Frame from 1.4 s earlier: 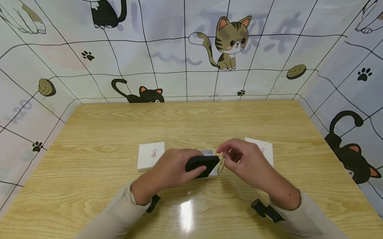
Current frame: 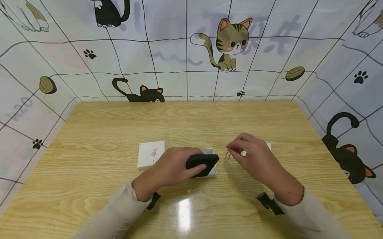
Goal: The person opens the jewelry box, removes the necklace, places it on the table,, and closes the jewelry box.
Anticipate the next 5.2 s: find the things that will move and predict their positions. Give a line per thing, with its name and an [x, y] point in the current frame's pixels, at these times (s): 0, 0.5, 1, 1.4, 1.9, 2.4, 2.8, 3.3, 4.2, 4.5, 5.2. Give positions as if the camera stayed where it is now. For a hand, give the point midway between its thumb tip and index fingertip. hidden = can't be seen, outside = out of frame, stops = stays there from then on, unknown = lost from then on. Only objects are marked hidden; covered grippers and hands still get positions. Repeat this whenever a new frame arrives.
thin silver necklace: [227, 156] [233, 160] [234, 168] [236, 174] [228, 159] [227, 153] [226, 150] [225, 146] [225, 139] stops
right hand: [231, 152] [237, 156] [241, 164] [241, 167] [229, 148] [227, 139] [224, 134] [225, 132] [219, 140] [220, 147] [217, 159]

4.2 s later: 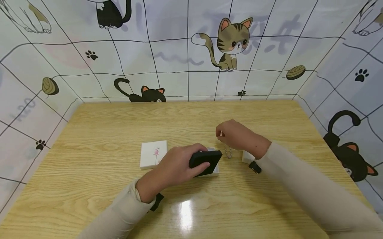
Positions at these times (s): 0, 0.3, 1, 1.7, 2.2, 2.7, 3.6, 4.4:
black foam insert: [205, 162] [204, 161] [206, 164] [207, 163] [205, 161] [205, 159] [200, 162] [196, 159]
white jewelry box base: [208, 164] [208, 164] [208, 164] hidden hidden [212, 171] [206, 172] [198, 171]
left hand: [211, 160] [210, 158] [212, 157] [215, 165] [210, 166] [212, 161] [207, 165] [202, 162]
right hand: [220, 139] [222, 146] [219, 158] [220, 154] [220, 146] [215, 154] stops

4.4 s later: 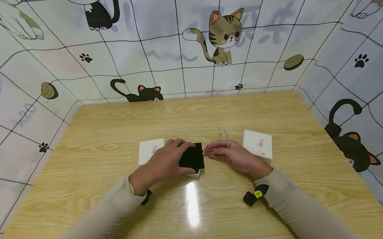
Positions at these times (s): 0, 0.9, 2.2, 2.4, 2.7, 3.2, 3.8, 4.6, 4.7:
black foam insert: [191, 156] [190, 162] [195, 160] [194, 160] [194, 162] [196, 162] stops
left hand: [198, 159] [196, 164] [202, 161] [201, 163] [202, 165] [203, 165] stops

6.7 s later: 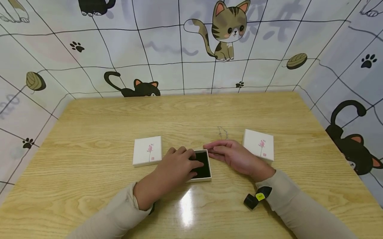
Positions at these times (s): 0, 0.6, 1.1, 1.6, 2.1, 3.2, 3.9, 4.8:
black foam insert: [197, 165] [196, 166] [195, 167] [196, 166] [204, 168] [204, 168] [204, 168] hidden
white box lid with pink flower: [147, 151] [147, 151] [147, 151] [147, 151] [147, 151] [158, 153] [206, 166] [217, 170]
left hand: [202, 170] [200, 171] [197, 167] [197, 170] [180, 152] [160, 153] [197, 162] [208, 164]

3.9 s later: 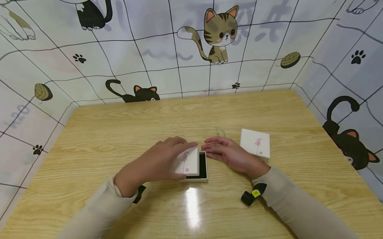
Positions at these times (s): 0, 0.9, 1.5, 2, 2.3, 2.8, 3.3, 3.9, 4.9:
white box lid with pink flower: [185, 161] [194, 165] [194, 165] [194, 165] [194, 165] [193, 166] [190, 163] [177, 149] [171, 136]
left hand: [193, 162] [204, 164] [204, 164] [203, 164] [203, 165] [203, 169] [198, 166] [184, 151] [178, 139]
right hand: [210, 144] [211, 146] [210, 146] [210, 146] [210, 146] [210, 146] [209, 147] [208, 148] [252, 147]

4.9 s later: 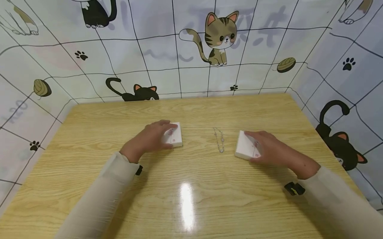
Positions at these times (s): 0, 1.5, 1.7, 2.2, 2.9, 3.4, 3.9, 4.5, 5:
white jewelry box with pink flower: [250, 146] [203, 173] [204, 173] [204, 174] [199, 173] [199, 172] stops
left hand: [177, 137] [202, 171] [203, 172] [204, 175] [203, 173] [202, 172] [200, 173] stops
right hand: [249, 146] [207, 173] [209, 172] [213, 170] [209, 167] stops

